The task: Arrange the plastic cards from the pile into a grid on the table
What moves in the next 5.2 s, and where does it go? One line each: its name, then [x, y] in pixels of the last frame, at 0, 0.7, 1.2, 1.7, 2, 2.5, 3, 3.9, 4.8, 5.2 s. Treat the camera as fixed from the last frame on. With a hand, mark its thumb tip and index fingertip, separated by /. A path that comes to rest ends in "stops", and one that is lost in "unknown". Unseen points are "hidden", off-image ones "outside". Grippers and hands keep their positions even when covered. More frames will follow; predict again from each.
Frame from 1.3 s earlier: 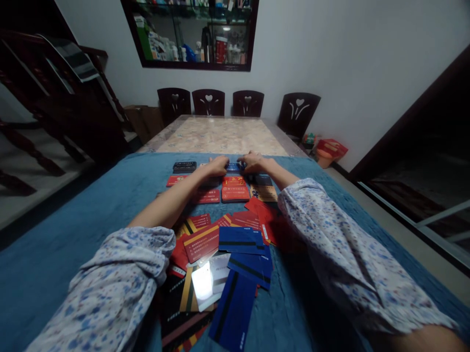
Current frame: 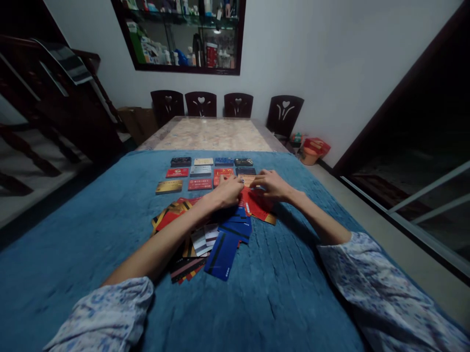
red card with gold emblem: [253, 204] [253, 204] [257, 203] [257, 204] [258, 203] [259, 202] [257, 194] [254, 192] [252, 189] [252, 188]
left hand: [236, 196]/[240, 198] [239, 205]/[246, 208] [246, 208]/[250, 209] [249, 208]/[248, 207] [250, 208]/[249, 207] [252, 203]/[248, 208] [245, 191]/[248, 196] [241, 193]/[249, 188] [238, 195]/[247, 188] [241, 198]/[248, 187]
right hand: [254, 191]/[249, 190] [257, 203]/[253, 196] [262, 210]/[259, 202] [267, 214]/[257, 199] [268, 212]/[258, 201] [271, 205]/[263, 203] [270, 192]/[262, 194] [267, 193]/[259, 187] [263, 198]/[257, 185] [263, 198]/[258, 185]

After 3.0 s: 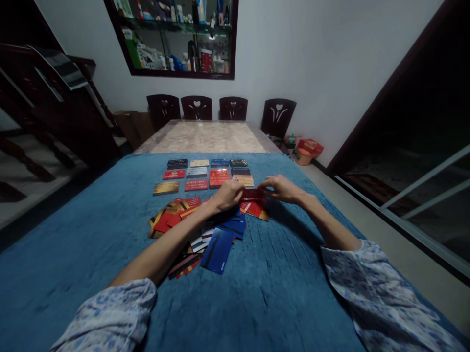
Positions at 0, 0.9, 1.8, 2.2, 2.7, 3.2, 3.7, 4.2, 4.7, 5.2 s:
red card with gold emblem: [253, 194] [249, 192] [247, 190] [247, 189] [247, 188] [246, 190] [232, 192] [214, 189] [195, 186] [179, 179]
left hand: [240, 191]/[242, 196] [236, 193]/[244, 188] [233, 195]/[241, 187] [236, 197]/[243, 186] [237, 197]/[241, 187] [236, 197]/[238, 192] [218, 200]/[224, 195] [198, 200]/[209, 192] [181, 195]/[190, 188] [174, 189]/[175, 182]
right hand: [264, 191]/[256, 193] [261, 192]/[253, 187] [257, 197]/[251, 184] [257, 197]/[253, 184] [257, 197]/[253, 184] [255, 198]/[250, 186] [242, 200]/[239, 188] [225, 198]/[223, 189] [207, 194]/[206, 186] [189, 187]/[191, 180]

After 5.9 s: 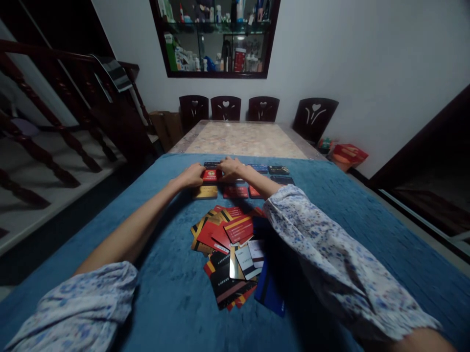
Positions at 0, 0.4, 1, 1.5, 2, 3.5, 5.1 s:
blue card with white lettering and black stripe: hidden hidden hidden hidden hidden [277, 232] [268, 217]
left hand: [200, 182]/[205, 177] [200, 182]/[205, 181] [200, 184]/[204, 183] [198, 183]/[204, 181] [200, 187]/[206, 182] [258, 232]/[261, 229] [245, 213]/[250, 219]
right hand: [220, 181]/[220, 175] [221, 182]/[220, 177] [220, 180]/[218, 177] [221, 180]/[218, 176] [226, 180]/[221, 175] [282, 230]/[272, 221] [278, 214]/[272, 215]

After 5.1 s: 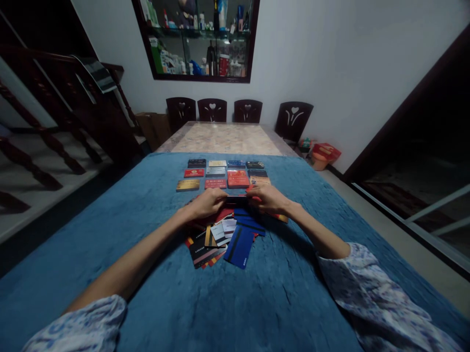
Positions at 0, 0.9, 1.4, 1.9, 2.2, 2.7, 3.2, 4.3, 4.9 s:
blue card with white lettering and black stripe: [236, 199] [234, 195] [234, 193] [233, 192] [232, 193] [233, 194] [233, 194] [235, 174] [236, 166]
left hand: [222, 201]/[226, 205] [219, 198]/[230, 189] [219, 198]/[230, 187] [222, 200]/[228, 185] [222, 200]/[228, 186] [222, 201]/[228, 187] [222, 202]/[229, 190] [225, 181]/[229, 174] [228, 172]/[231, 167]
right hand: [250, 201]/[246, 202] [246, 196]/[238, 188] [243, 194]/[234, 185] [242, 199]/[236, 185] [241, 201]/[237, 187] [241, 202]/[237, 187] [242, 203]/[239, 190] [244, 181]/[240, 172] [244, 173]/[242, 165]

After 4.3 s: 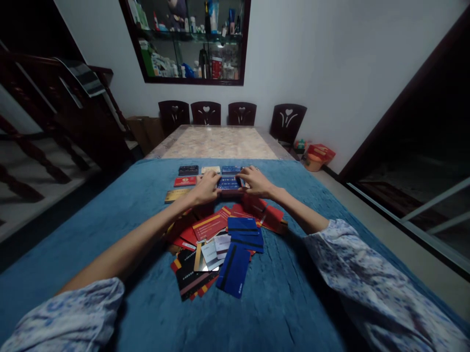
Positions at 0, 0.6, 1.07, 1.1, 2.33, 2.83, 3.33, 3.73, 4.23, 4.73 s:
blue card with white lettering and black stripe: [229, 182] [231, 172] stops
left hand: [219, 190]/[223, 182] [222, 180]/[225, 174] [222, 176]/[225, 171] stops
right hand: [239, 190]/[235, 180] [239, 180]/[236, 172] [239, 176]/[236, 169] [239, 176]/[236, 169] [238, 174]/[237, 170] [240, 175]/[236, 170] [240, 175]/[235, 168] [241, 173]/[236, 164] [243, 172]/[238, 171] [235, 181]/[232, 183]

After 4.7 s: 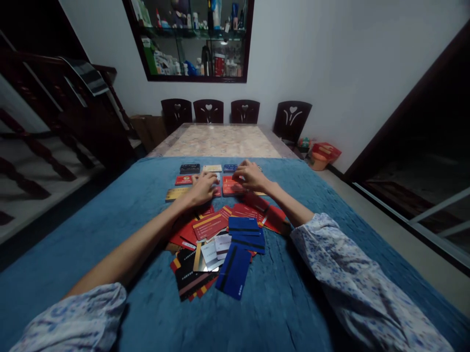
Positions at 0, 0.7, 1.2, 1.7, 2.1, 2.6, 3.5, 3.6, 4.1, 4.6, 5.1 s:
red card with gold stripe and white text: [209, 227] [209, 227] [209, 224] [209, 223] [210, 219] [210, 210] [208, 201] [208, 201] [212, 200] [211, 205] [208, 203]
left hand: [216, 189]/[219, 187] [200, 209]/[203, 209] [205, 231]/[199, 232] [205, 237]/[196, 235] [202, 228]/[197, 232] [198, 214]/[201, 219] [195, 204]/[201, 206] [195, 206]/[203, 207] [196, 202]/[203, 201] [202, 205]/[206, 206] [194, 204]/[197, 205]
right hand: [236, 180]/[233, 182] [221, 210]/[216, 209] [219, 228]/[213, 220] [219, 232]/[211, 221] [218, 226]/[210, 218] [219, 212]/[214, 212] [219, 199]/[218, 201] [219, 197]/[217, 199] [217, 195]/[213, 194] [213, 200]/[210, 200] [220, 201]/[215, 199]

